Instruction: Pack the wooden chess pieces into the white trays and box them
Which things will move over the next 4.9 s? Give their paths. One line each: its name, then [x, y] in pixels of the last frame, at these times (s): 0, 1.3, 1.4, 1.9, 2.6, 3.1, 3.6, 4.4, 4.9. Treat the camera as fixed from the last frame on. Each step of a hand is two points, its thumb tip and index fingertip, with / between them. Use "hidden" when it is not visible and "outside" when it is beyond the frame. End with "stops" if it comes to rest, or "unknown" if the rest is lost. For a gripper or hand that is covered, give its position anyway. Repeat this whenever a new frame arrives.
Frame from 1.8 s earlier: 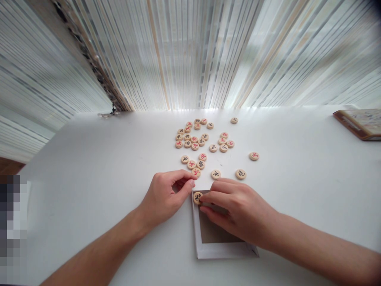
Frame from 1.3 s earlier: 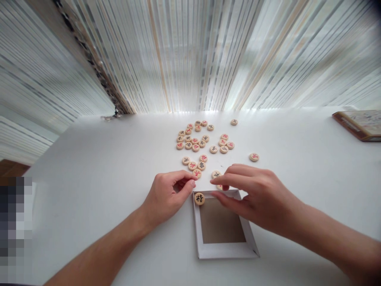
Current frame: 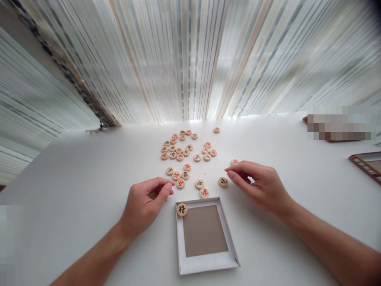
right hand: [231, 172]/[228, 178] [228, 176]/[227, 181] [228, 176]/[226, 181] [228, 176]/[227, 182] [229, 176]/[226, 182] [231, 171]/[229, 184] [230, 174]/[229, 185] [234, 171]/[228, 169] [232, 174]/[227, 175]

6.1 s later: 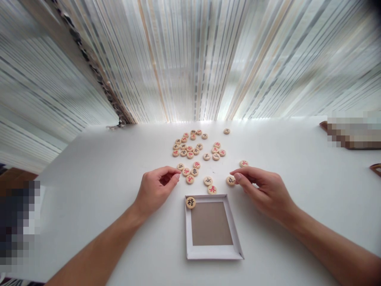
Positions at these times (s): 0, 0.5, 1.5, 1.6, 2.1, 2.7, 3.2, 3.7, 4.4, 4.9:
left hand: [179, 175]/[180, 176] [181, 176]/[182, 176] [190, 159]/[193, 159] [192, 157]/[196, 158] [193, 166]/[196, 164] [197, 172]/[202, 167] [194, 169]/[199, 169] [188, 164]/[193, 164] [182, 163]/[191, 163] [183, 163]/[191, 163]
right hand: [237, 175]/[233, 181] [236, 176]/[232, 181] [215, 153]/[215, 161] [212, 149]/[212, 156] [214, 160]/[215, 166] [211, 177]/[210, 177] [215, 165]/[215, 169] [208, 171]/[202, 167] [204, 180]/[193, 176] [204, 175]/[200, 173]

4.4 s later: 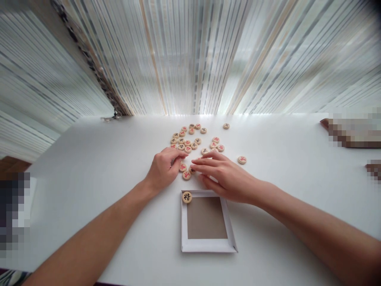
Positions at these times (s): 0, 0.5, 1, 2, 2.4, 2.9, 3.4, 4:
wooden chess piece with black 象 character: [192, 169] [198, 168] [199, 168] [220, 180] [226, 199] [223, 202] [224, 200] [184, 165]
left hand: [179, 157]/[189, 157] [180, 157]/[189, 157] [179, 158]/[189, 157] [220, 182]/[222, 181] [226, 197]/[235, 198] [224, 202]/[228, 203] [224, 206]/[226, 196] [182, 161]/[185, 163]
right hand: [201, 174]/[190, 170] [201, 170]/[197, 167] [199, 171]/[200, 168] [218, 190]/[217, 178] [226, 202]/[220, 192] [222, 209]/[221, 203] [226, 203]/[224, 201] [231, 185]/[227, 194]

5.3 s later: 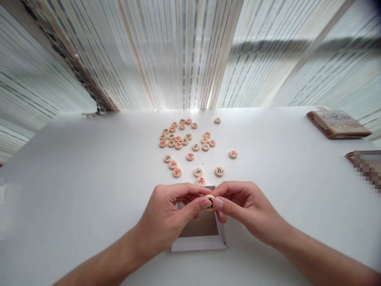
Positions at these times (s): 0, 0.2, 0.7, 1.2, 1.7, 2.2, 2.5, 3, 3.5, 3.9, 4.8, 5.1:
wooden chess piece with black 象 character: [210, 203] [212, 202] [211, 199] [219, 189] [214, 194] [212, 200] [211, 202] [212, 202] [212, 200] [211, 197] [214, 201] [216, 203]
left hand: [212, 202]/[217, 195] [215, 206]/[221, 192] [216, 207]/[216, 191] [177, 168]/[183, 165] [204, 191]/[206, 183] [212, 207]/[226, 198] [212, 199]/[223, 191] [216, 201]/[221, 192] [216, 199]/[219, 187] [215, 199]/[216, 185] [228, 218]/[232, 194] [226, 212]/[224, 187]
right hand: [210, 206]/[207, 208] [210, 205]/[210, 207] [216, 194]/[217, 210] [219, 186]/[222, 200] [215, 194]/[215, 204] [207, 208]/[209, 210] [211, 204]/[206, 208] [207, 210]/[208, 209] [211, 203]/[207, 204] [212, 201]/[203, 194] [209, 213]/[218, 213] [213, 214]/[215, 206]

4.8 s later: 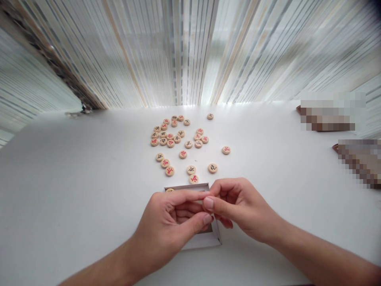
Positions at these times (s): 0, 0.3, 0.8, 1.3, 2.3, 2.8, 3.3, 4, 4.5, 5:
wooden chess piece with black 象 character: [205, 199] [207, 201] [211, 204] [211, 206] [206, 208] [208, 205] [207, 201] [205, 200] stops
left hand: [220, 216]/[223, 191] [217, 210]/[216, 185] [214, 211]/[215, 187] [221, 224]/[225, 194] [220, 220]/[224, 192] [215, 215]/[218, 197] [212, 208]/[215, 195] [209, 205]/[207, 198] stops
right hand: [200, 212]/[210, 211] [204, 213]/[207, 204] [204, 230]/[210, 205] [202, 221]/[216, 211] [204, 212]/[213, 216] [205, 202]/[212, 213] [204, 209]/[207, 207] [202, 215]/[207, 204] [202, 219]/[207, 204] [201, 211]/[206, 204]

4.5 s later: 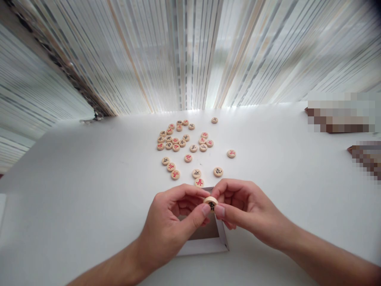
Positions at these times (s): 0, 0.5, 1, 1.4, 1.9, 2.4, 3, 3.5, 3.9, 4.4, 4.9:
wooden chess piece with black 象 character: [211, 203] [210, 205] [210, 202] [211, 203] [218, 187] stops
left hand: [215, 206]/[213, 201] [214, 207]/[214, 200] [214, 203]/[217, 197] [215, 204]/[216, 198] [158, 162]/[166, 164] [171, 172]/[176, 171] [175, 172]/[178, 173] stops
right hand: [209, 223]/[213, 208] [207, 215]/[212, 208] [207, 210]/[213, 208] [208, 206]/[213, 208] [217, 183]/[221, 193] [213, 191]/[216, 189] stops

